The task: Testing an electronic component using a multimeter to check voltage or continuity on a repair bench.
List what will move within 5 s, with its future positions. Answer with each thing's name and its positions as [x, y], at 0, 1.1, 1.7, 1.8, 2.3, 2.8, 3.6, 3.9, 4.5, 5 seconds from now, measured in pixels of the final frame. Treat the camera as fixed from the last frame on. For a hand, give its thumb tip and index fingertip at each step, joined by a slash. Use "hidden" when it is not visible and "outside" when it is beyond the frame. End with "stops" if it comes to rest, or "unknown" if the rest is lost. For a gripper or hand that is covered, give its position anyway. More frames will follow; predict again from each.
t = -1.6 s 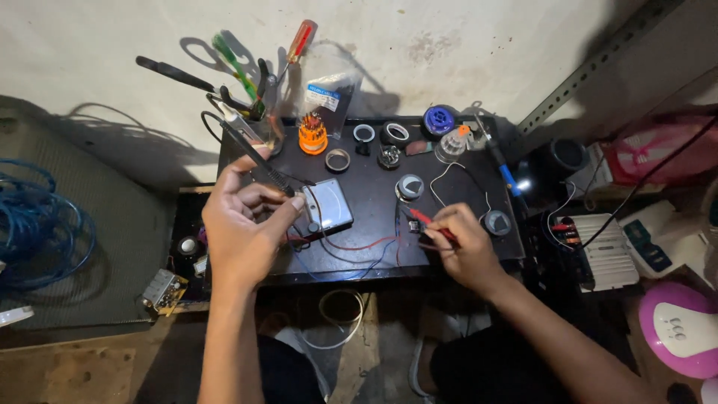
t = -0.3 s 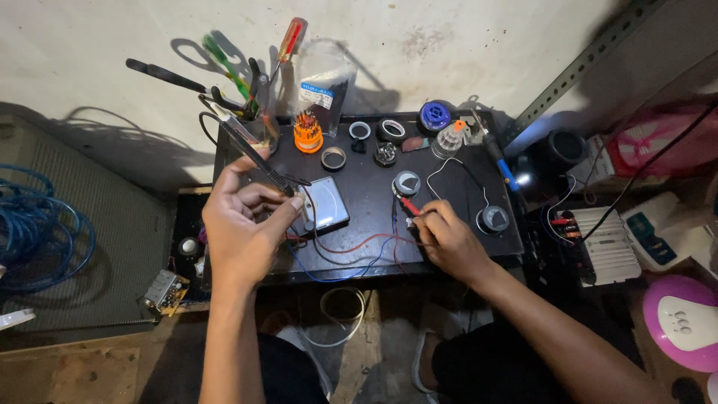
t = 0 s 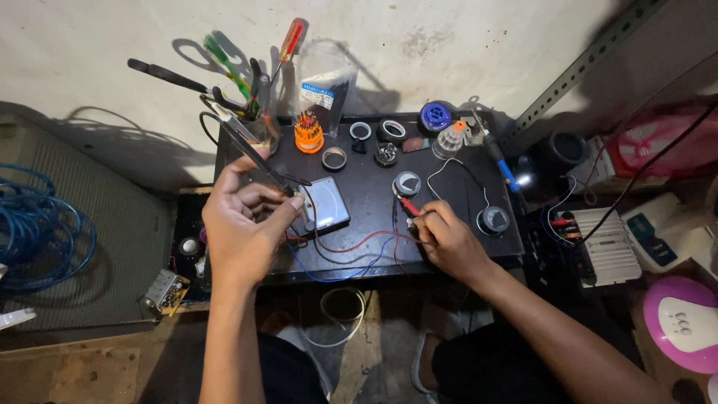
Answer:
red multimeter probe: [414, 210] [438, 164] [420, 148] [419, 144] [431, 161] [424, 197] [411, 214] stops
right hand: [416, 222]/[424, 232] [415, 196]/[413, 185] [402, 198]/[400, 169] [406, 196]/[399, 169] [416, 227]/[411, 182] [430, 223]/[422, 223] [410, 224]/[419, 225] stops

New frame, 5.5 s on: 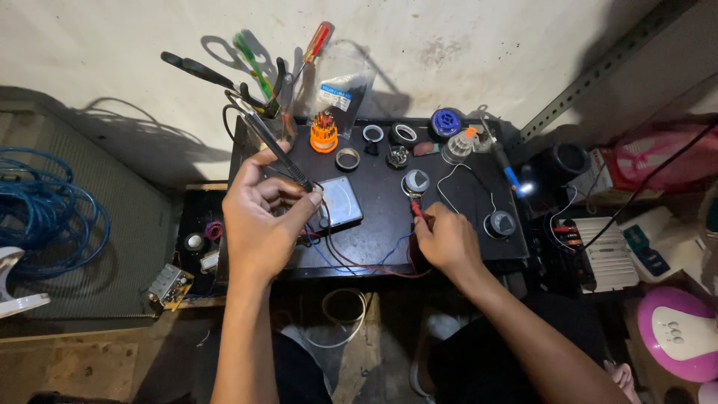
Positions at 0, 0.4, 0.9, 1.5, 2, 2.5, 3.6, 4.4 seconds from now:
red multimeter probe: [418, 212] [417, 211] [418, 212] [418, 212] [416, 212] [419, 211] [417, 211] [479, 188]
right hand: [418, 222]/[427, 225] [418, 223]/[425, 225] [418, 222]/[425, 225] [417, 223]/[425, 225] [417, 222]/[424, 225] [419, 220]/[427, 223] [419, 221]/[426, 221] [477, 192]/[477, 170]

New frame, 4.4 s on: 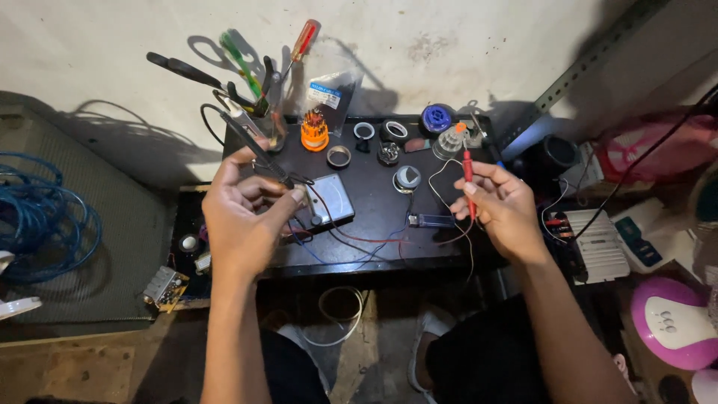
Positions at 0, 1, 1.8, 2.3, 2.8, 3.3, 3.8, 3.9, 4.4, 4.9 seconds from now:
black multimeter probe: [259, 154] [223, 154] [234, 151] stops
red multimeter probe: [469, 183] [467, 207] [440, 215] [423, 219] [423, 218] [423, 218] [436, 198] [427, 199] [421, 207] [422, 200]
left hand: [295, 194]/[264, 150] [269, 191]/[230, 146] [280, 195]/[244, 149] [282, 195]/[244, 149] [282, 195]/[245, 147] [282, 193]/[246, 147] [281, 193]/[245, 145] stops
right hand: [467, 187]/[467, 165] [469, 198]/[456, 173] [420, 209]/[420, 199] [407, 210]/[409, 205] [407, 207]/[407, 201] [406, 207]/[407, 203] [412, 198]/[423, 187] [409, 202]/[415, 187] [408, 206]/[406, 196] [411, 197]/[409, 192]

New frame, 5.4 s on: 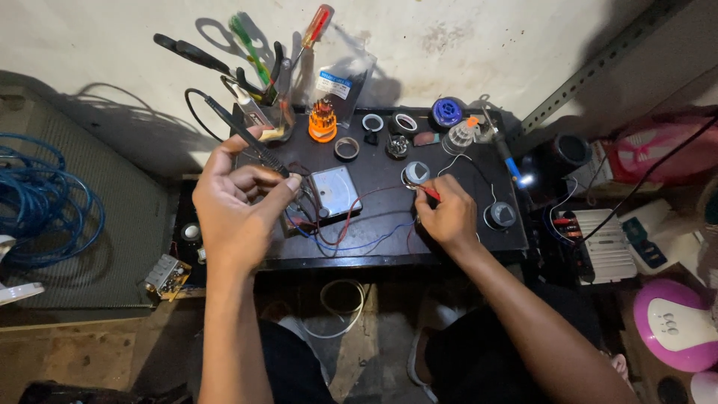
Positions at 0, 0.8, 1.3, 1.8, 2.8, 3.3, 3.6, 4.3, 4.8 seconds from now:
red multimeter probe: [432, 194] [433, 194] [429, 201] [423, 204] [463, 194] [447, 202] [451, 200] [436, 217] [429, 220]
right hand: [421, 193]/[423, 190] [422, 194]/[425, 192] [417, 203]/[416, 195] [417, 207]/[417, 201] [456, 181]/[442, 179] [430, 186]/[429, 195] [438, 181]/[435, 194] [419, 203]/[421, 201] [421, 208]/[422, 206]

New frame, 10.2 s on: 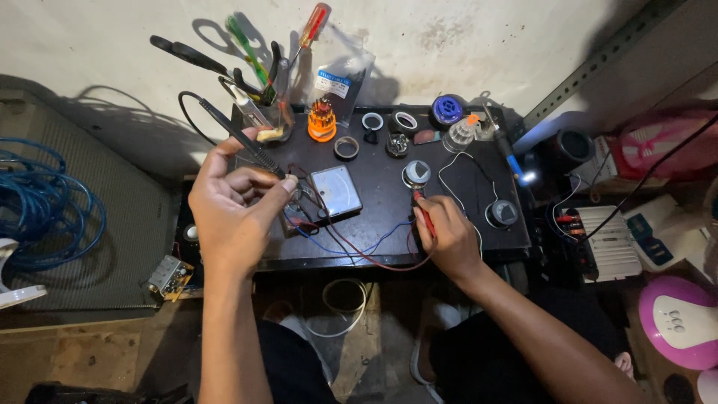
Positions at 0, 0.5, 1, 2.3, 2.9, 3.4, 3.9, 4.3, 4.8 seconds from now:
black multimeter probe: [240, 137] [253, 143] [276, 162] [271, 200] [272, 193] [263, 178] [272, 208] stops
red multimeter probe: [426, 215] [429, 219] [366, 198] [309, 173] [315, 157] stops
small round speaker with silver rim: [416, 174] [416, 174] [416, 174] [416, 174] [417, 172] [434, 131] [401, 174] [363, 147] [359, 130]
left hand: [290, 185]/[253, 135] [287, 187]/[263, 148] [313, 191]/[305, 178] [270, 226]/[266, 226] [272, 216]/[267, 209] [274, 182]/[254, 164] [374, 174]/[375, 130] [365, 162]/[344, 124] [368, 154]/[346, 116]
right hand: [416, 210]/[418, 203] [416, 208]/[417, 201] [337, 241]/[337, 212] [331, 172]/[306, 152] [399, 178]/[419, 155] [434, 136]/[443, 115] [401, 172]/[390, 145] [400, 149]/[393, 131] [391, 144]/[389, 136]

